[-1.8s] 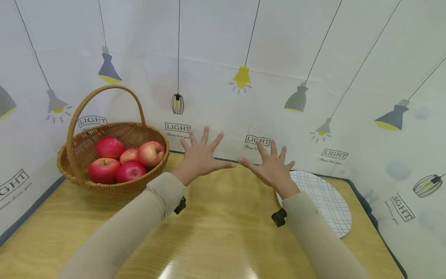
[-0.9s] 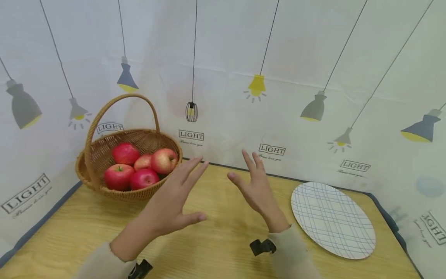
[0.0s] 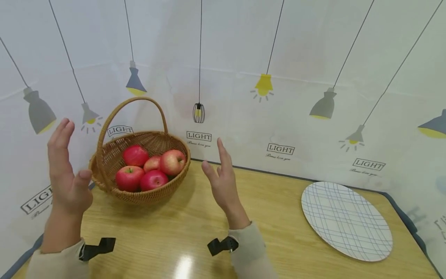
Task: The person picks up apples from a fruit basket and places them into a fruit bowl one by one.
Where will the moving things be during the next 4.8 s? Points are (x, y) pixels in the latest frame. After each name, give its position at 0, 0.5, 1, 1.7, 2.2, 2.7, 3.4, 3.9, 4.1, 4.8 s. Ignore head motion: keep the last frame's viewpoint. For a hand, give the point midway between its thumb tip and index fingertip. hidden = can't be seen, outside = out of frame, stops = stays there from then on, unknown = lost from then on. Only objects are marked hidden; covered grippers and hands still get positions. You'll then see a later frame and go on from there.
wicker basket with handle: (140, 166) (140, 166) (140, 166) (140, 165) (148, 165) (165, 165) (191, 167) (208, 171) (213, 172) (233, 174)
red-yellow apple: (173, 163) (173, 163) (173, 163) (173, 161) (180, 163) (196, 163) (220, 166) (237, 170) (242, 171) (260, 172)
deep red apple: (154, 181) (154, 181) (154, 181) (154, 180) (161, 181) (178, 181) (203, 185) (220, 190) (226, 191) (246, 193)
red-yellow apple: (153, 164) (153, 164) (153, 164) (153, 164) (161, 164) (177, 164) (200, 167) (215, 171) (220, 172) (237, 173)
left hand: (92, 146) (100, 147) (95, 151) (101, 160) (112, 160) (131, 160) (153, 164) (170, 170) (175, 171) (194, 174)
right hand: (212, 149) (199, 157) (189, 165) (186, 173) (191, 171) (206, 171) (231, 176) (250, 181) (255, 182) (274, 182)

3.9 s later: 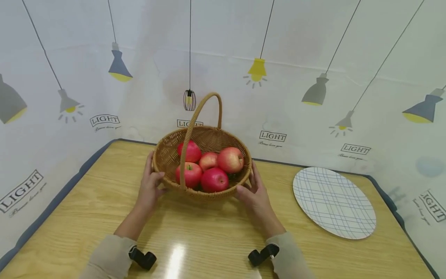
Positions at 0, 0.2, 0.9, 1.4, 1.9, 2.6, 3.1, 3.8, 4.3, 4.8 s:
wicker basket with handle: (202, 161) (207, 162) (227, 164) stops
red-yellow apple: (231, 160) (236, 160) (254, 161) stops
deep red apple: (215, 180) (221, 180) (242, 182) stops
red-yellow apple: (209, 161) (214, 162) (234, 162) (236, 161) stops
left hand: (161, 161) (167, 162) (187, 164) (188, 165) (187, 166) (184, 159) (186, 149) stops
right hand: (244, 170) (249, 171) (268, 170) (268, 171) (268, 171) (273, 166) (270, 154) (253, 158) stops

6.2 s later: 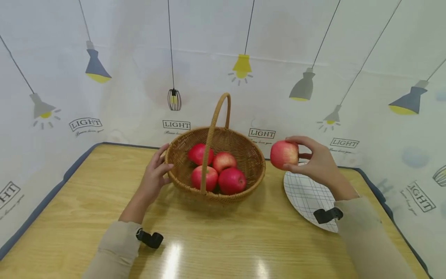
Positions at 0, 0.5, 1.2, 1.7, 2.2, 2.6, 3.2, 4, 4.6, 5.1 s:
red-yellow apple: (284, 155) (304, 170) (309, 179) (306, 178) (303, 178) (301, 178) (299, 176) stops
right hand: (281, 152) (299, 166) (302, 174) (298, 172) (296, 171) (294, 170) (291, 169) (279, 158) (256, 153) (232, 161)

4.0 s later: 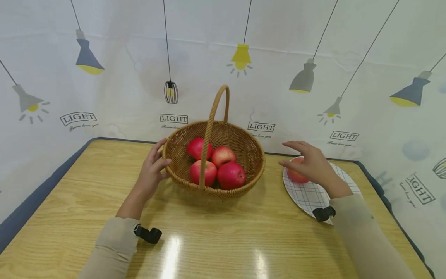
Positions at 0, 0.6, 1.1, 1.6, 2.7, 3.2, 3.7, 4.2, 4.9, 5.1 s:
deep red apple: (231, 176) (231, 176) (231, 176) (231, 176) (231, 177) (231, 177) (232, 170) (235, 163) (254, 156) (264, 158)
right hand: (279, 153) (255, 148) (231, 156) (225, 163) (223, 174) (224, 171) (226, 165) (229, 158) (251, 153) (261, 154)

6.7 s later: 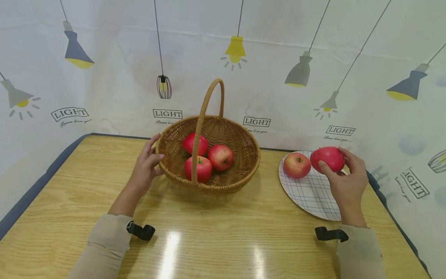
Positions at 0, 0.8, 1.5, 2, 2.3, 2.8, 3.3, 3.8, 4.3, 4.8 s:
deep red apple: (328, 160) (327, 170) (325, 176) (328, 181) (331, 181) (328, 175) (326, 171) stops
right hand: (326, 153) (325, 162) (323, 169) (326, 176) (329, 176) (324, 171) (323, 168) (325, 166) (320, 151) (275, 133)

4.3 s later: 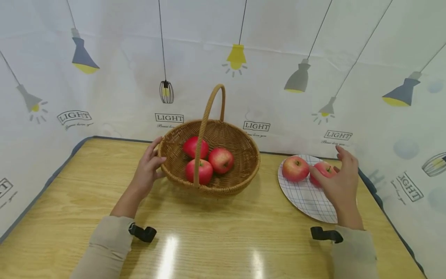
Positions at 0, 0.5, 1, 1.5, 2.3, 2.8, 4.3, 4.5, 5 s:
red-yellow apple: (221, 160) (221, 160) (221, 160) (221, 160) (221, 160) (221, 160) (222, 151) (226, 148) (244, 146)
right hand: (318, 155) (274, 137) (236, 133) (222, 134) (217, 148) (217, 152) (221, 144) (225, 142) (246, 139)

